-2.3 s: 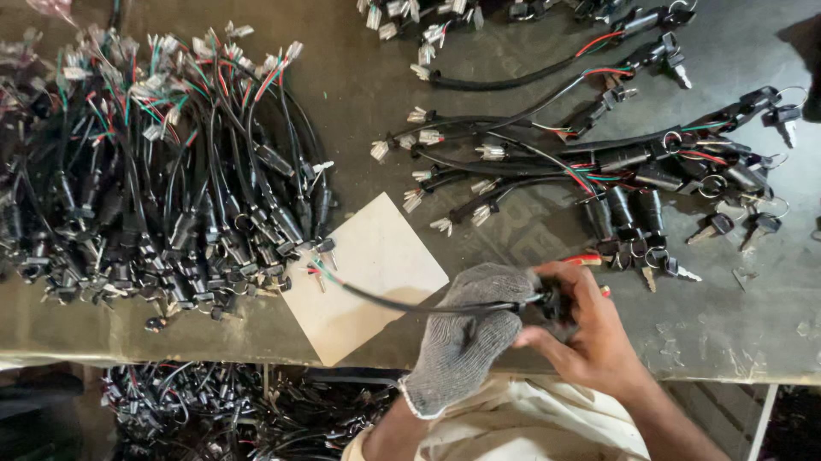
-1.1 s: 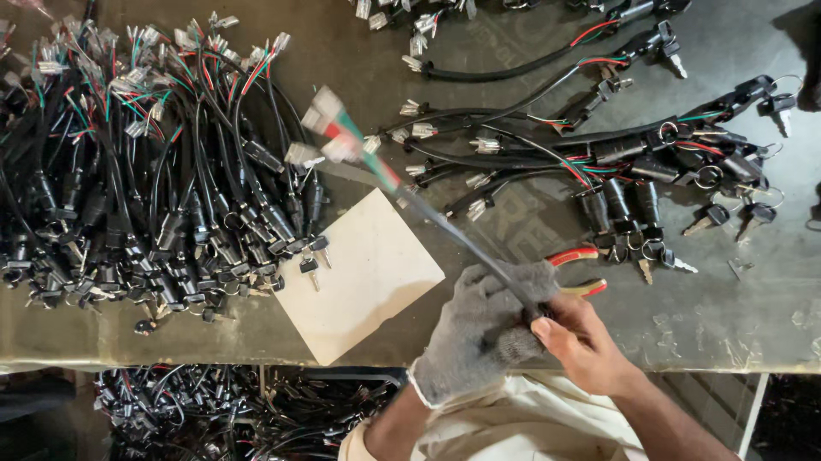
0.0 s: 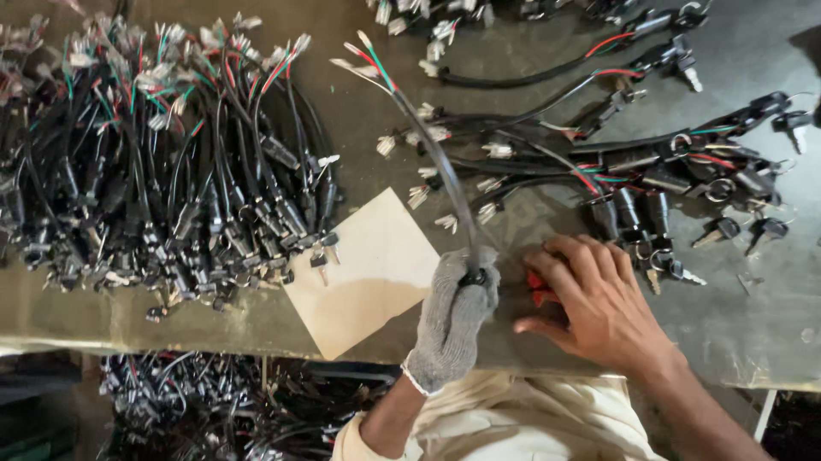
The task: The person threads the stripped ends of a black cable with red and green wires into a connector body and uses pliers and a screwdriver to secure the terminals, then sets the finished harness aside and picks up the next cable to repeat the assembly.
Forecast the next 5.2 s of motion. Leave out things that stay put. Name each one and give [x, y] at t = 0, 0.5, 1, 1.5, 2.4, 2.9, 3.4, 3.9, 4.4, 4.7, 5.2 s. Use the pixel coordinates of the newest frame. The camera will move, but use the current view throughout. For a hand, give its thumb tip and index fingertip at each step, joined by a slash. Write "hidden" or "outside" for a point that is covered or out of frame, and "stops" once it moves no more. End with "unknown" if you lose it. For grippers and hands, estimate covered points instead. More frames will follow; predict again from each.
red and yellow pliers: [539, 284] [567, 315] [552, 305] [557, 309] [552, 327] [560, 328] [550, 269] stops
black ignition switch harness: [455, 199] [575, 235] [590, 247] [584, 227] [620, 224] [612, 264] [313, 141] [367, 132] stops
black ignition switch harness: [635, 141] [635, 141] [635, 141] [635, 141] [635, 141] [635, 141] [635, 141] [639, 212] [549, 265] [502, 372] [647, 389]
left hand: [477, 285]/[486, 256] [505, 328]/[516, 294] [509, 333]/[505, 279] [530, 353]/[507, 280] [515, 327]/[513, 278] [523, 365]/[540, 300] [340, 230]/[274, 193] [559, 345]/[551, 278] [525, 325]/[548, 318] [454, 308]/[477, 303] [566, 376]/[560, 330]
right hand: [523, 332]/[537, 261] [553, 328]/[549, 315] [563, 310]/[544, 278] [550, 325]/[536, 286] [531, 345]/[543, 308] [532, 337]/[534, 306] [563, 218]/[592, 173] [617, 264]/[628, 266] [547, 360]/[524, 343] [518, 391]/[526, 378] [635, 362]/[602, 335]

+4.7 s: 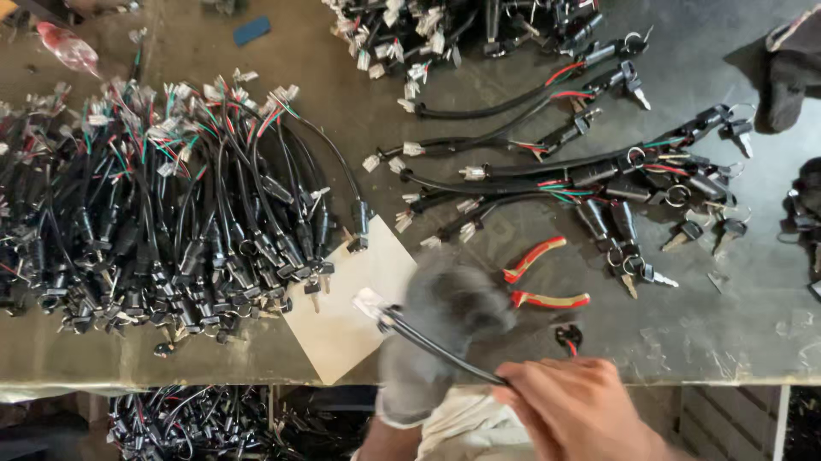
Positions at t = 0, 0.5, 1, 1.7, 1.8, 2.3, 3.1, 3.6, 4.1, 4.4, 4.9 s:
red and yellow pliers: [526, 284] [526, 284] [526, 284] [526, 284] [526, 284] [526, 284] [526, 284] [526, 284] [583, 276] [534, 311] [530, 314]
black ignition switch harness: [477, 371] [589, 367] [580, 341] [444, 338] [423, 329] [443, 280] [432, 335] [464, 229] [536, 217] [580, 255] [534, 231]
left hand: [439, 322]/[461, 315] [541, 375]/[534, 332] [524, 353]/[527, 345] [510, 342]/[502, 313] [508, 337]/[490, 307] [513, 328]/[497, 290] [518, 382]/[525, 355] [485, 301]/[493, 268] [489, 325]/[507, 302] [497, 342]/[499, 298] [511, 344]/[487, 277]
right hand: [503, 396]/[510, 384] [592, 351]/[564, 331] [775, 280]/[737, 290] [527, 330]/[529, 290] [534, 326]/[522, 296] [537, 332]/[525, 297] [536, 379]/[497, 358] [505, 347]/[523, 281] [573, 297]/[553, 278] [541, 321]/[534, 297] [532, 333]/[522, 298]

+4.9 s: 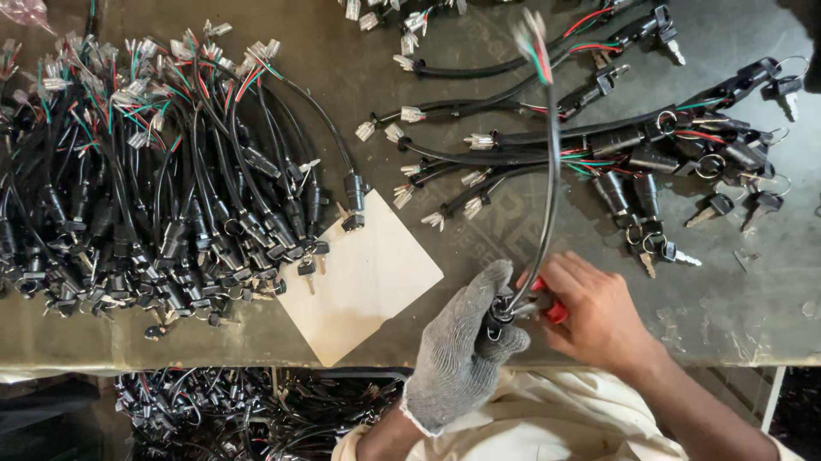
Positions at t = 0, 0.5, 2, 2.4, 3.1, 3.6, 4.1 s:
red and yellow pliers: [541, 300] [552, 313] [552, 259] stops
black ignition switch harness: [552, 211] [598, 205] [238, 156] stops
black ignition switch harness: [546, 49] [546, 49] [546, 49] [546, 49] [546, 49] [546, 49] [538, 71]
black ignition switch harness: [534, 79] [534, 79] [534, 79] [534, 79] [534, 79] [534, 79] [562, 87]
left hand: [522, 334]/[499, 266] [510, 327]/[498, 278] [432, 255]/[394, 203] [514, 302]/[504, 249] [510, 302]/[503, 261] stops
right hand: [541, 315]/[532, 280] [552, 323]/[566, 302] [586, 146]/[595, 123] [622, 135]/[632, 106] [565, 150]/[560, 115] [573, 13]/outside [498, 89]/[514, 61]

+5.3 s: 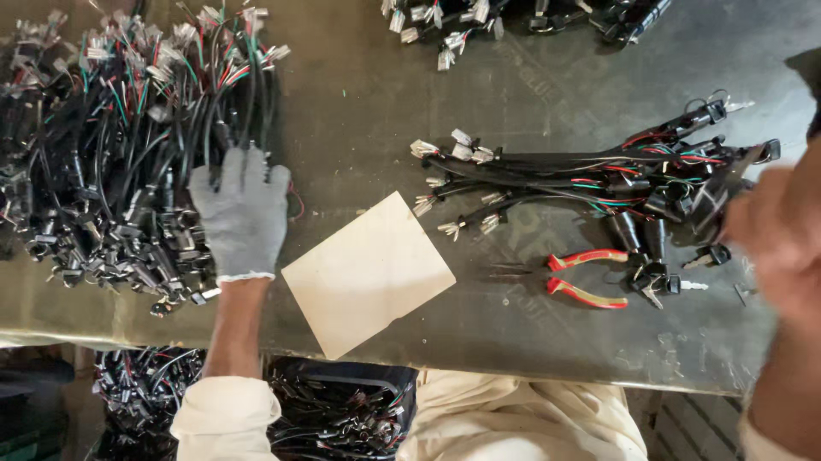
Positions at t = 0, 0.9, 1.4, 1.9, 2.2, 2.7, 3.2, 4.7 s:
black ignition switch harness: [729, 192] [532, 378] [514, 318] [643, 398] [514, 230] [428, 328] [424, 280] [417, 307]
large bunch of black switch harnesses: [141, 160] [161, 162] stops
left hand: [275, 177]/[272, 171] [462, 321]/[495, 294] [501, 321]/[519, 286] [585, 423]/[591, 407] [501, 337]/[521, 331] [516, 334]/[507, 300] [533, 329]/[518, 297] [530, 361]/[535, 341]
right hand: [815, 165]/[757, 174] [524, 395]/[530, 379] [578, 363]/[575, 328] [777, 451]/[733, 417] [555, 283]/[523, 270] [546, 323]/[538, 286] [554, 330]/[544, 292] [535, 364]/[514, 362]

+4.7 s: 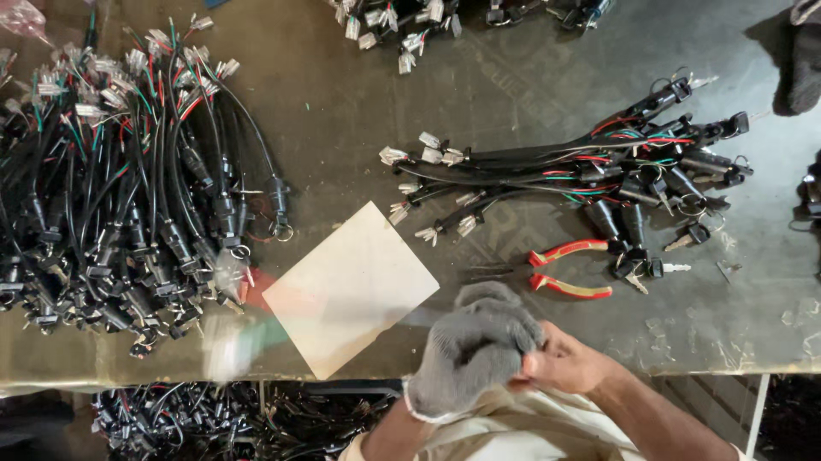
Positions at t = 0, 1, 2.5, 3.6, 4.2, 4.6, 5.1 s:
red and yellow pliers: [545, 269] [593, 278] [534, 318] [545, 276] stops
black ignition switch harness: [398, 320] [545, 197] [549, 213] [255, 171] stops
black ignition switch harness: hidden hidden hidden hidden [660, 221] [570, 366] [503, 323]
left hand: [516, 366]/[519, 344] [498, 333]/[506, 308] [486, 323]/[480, 280] [337, 270]/[263, 240] [576, 317]/[578, 294] [527, 324]/[544, 327] [499, 325]/[524, 303]
right hand: [526, 363]/[506, 362] [566, 294]/[559, 271] [527, 335]/[536, 308] [592, 174]/[607, 142] [657, 245]/[625, 253] [553, 400]/[543, 387] [556, 354]/[557, 318]

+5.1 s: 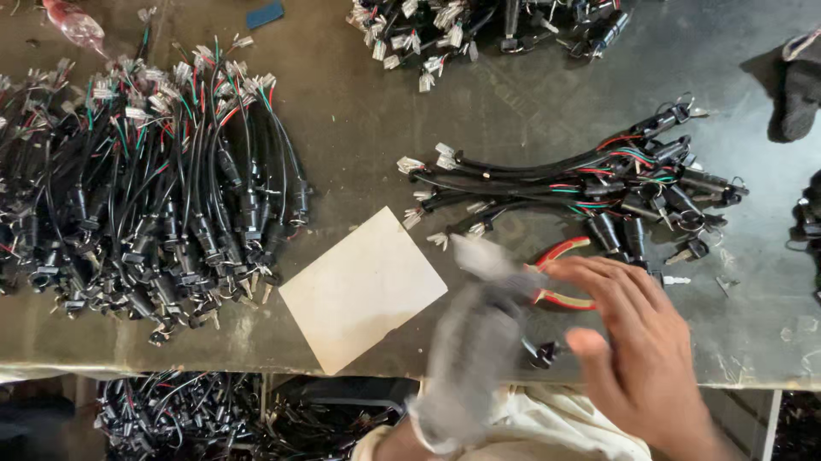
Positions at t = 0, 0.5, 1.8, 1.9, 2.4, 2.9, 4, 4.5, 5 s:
red and yellow pliers: [552, 274] [552, 274] [552, 274] [552, 274] [552, 274] [552, 274] [540, 309] [530, 306] [539, 316]
black ignition switch harness: [507, 314] [632, 385] [465, 238] [491, 220] [464, 298] [509, 198] [595, 273] [552, 224] [577, 234]
left hand: [503, 314]/[527, 297] [584, 414]/[584, 395] [527, 328]/[504, 287] [531, 326]/[513, 289] [526, 384]/[535, 353] [520, 318]/[520, 277] [516, 362]/[513, 300] [516, 348]/[492, 283] [498, 330]/[496, 288]
right hand: [555, 339]/[558, 309] [791, 369]/[766, 358] [539, 335]/[528, 308] [538, 333]/[522, 318] [537, 375]/[514, 345] [533, 321]/[541, 295] [528, 321]/[552, 306] [528, 338]/[528, 301] [542, 343]/[554, 318]

